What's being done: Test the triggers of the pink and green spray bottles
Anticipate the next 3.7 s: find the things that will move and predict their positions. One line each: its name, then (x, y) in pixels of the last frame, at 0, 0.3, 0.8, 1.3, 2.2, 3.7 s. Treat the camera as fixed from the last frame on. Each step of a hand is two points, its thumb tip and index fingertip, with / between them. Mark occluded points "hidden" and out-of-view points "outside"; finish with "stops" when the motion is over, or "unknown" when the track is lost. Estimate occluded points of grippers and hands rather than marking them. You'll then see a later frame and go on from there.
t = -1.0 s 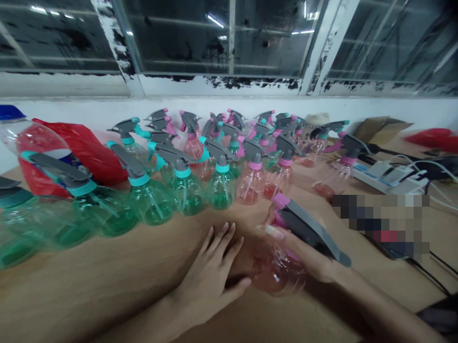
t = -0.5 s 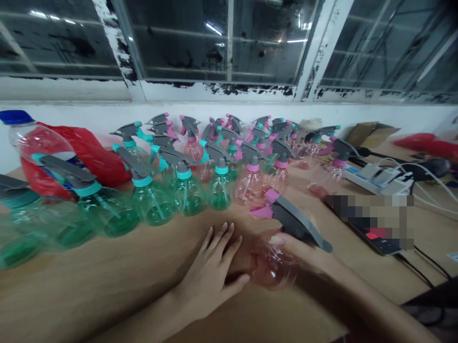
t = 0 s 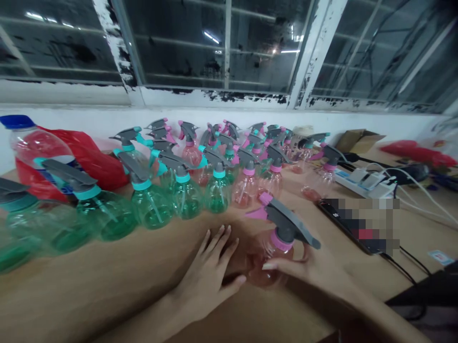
pink spray bottle: hidden (288, 236) (304, 188) (294, 176) stops
pink spray bottle: (321, 177) (321, 177) (321, 177) (321, 177) (313, 174) (272, 254)
left hand: (243, 278)/(238, 243) (241, 276)/(239, 243) (250, 267)/(253, 238) (265, 260)/(272, 231) (277, 254)/(285, 233) (273, 298)/(265, 230)

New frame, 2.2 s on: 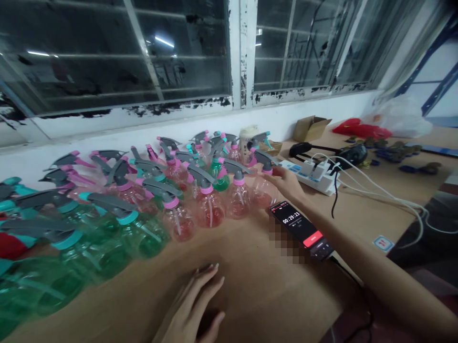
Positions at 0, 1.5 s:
pink spray bottle: (263, 183) (202, 320)
left hand: (216, 310)/(222, 278) outside/(178, 300)
right hand: (261, 173)/(263, 173) outside/(142, 317)

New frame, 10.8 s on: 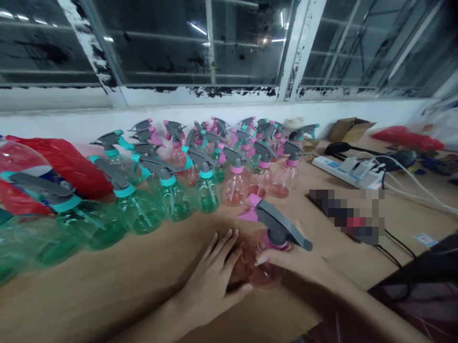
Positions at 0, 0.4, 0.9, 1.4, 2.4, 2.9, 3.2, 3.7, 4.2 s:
pink spray bottle: (268, 252) (274, 246) (333, 171) (310, 166) (310, 171) stops
green spray bottle: (174, 193) (174, 193) (174, 193) (174, 193) (174, 193) (174, 193) (174, 193) (173, 203) (205, 239)
left hand: (247, 287)/(244, 247) (246, 279)/(246, 243) (252, 265)/(254, 233) (255, 259)/(257, 227) (290, 239)/(296, 220) (183, 226)/(176, 215) (171, 202)/(151, 192) (178, 205)/(155, 200) (210, 253)/(191, 234)
right hand: (253, 250)/(251, 221) (274, 249)/(277, 237) (340, 163)/(336, 159) (312, 160)/(308, 158) (313, 230)/(304, 228) (255, 238)/(246, 242) (225, 251)/(214, 255) (226, 255)/(221, 253) (211, 265)/(210, 211)

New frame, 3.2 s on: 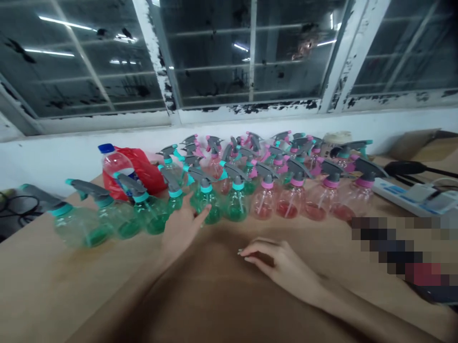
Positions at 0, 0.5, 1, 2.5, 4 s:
green spray bottle: (208, 200) (209, 205) (234, 244) (257, 268) (254, 269)
left hand: (208, 205)/(193, 194) (213, 208)/(196, 201) (237, 257)/(221, 236) (245, 297)/(239, 253) (244, 297)/(241, 253)
right hand: (250, 259)/(241, 259) (251, 262)/(247, 259) (237, 268)/(240, 219) (242, 250)/(235, 232) (241, 253)/(238, 241)

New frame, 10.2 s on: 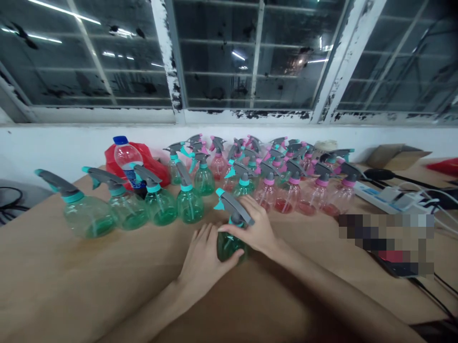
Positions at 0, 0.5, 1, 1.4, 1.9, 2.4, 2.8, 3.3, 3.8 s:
green spray bottle: (233, 235) (218, 201) (215, 196) stops
green spray bottle: (243, 188) (243, 188) (243, 188) (243, 196) (267, 232) (307, 240) (314, 213) (304, 209) (301, 210)
left hand: (237, 247)/(227, 228) (223, 209)/(211, 195) (219, 205)/(206, 189) (222, 216)/(211, 199) (260, 248)/(245, 216) (290, 279)/(277, 234) (267, 277)/(263, 236) stops
right hand: (220, 227)/(229, 213) (248, 194)/(255, 186) (237, 193)/(249, 186) (237, 197)/(252, 191) (253, 232)/(270, 219) (283, 223)/(276, 209) (283, 221)/(277, 210) (282, 223)/(273, 212) (283, 224)/(273, 212)

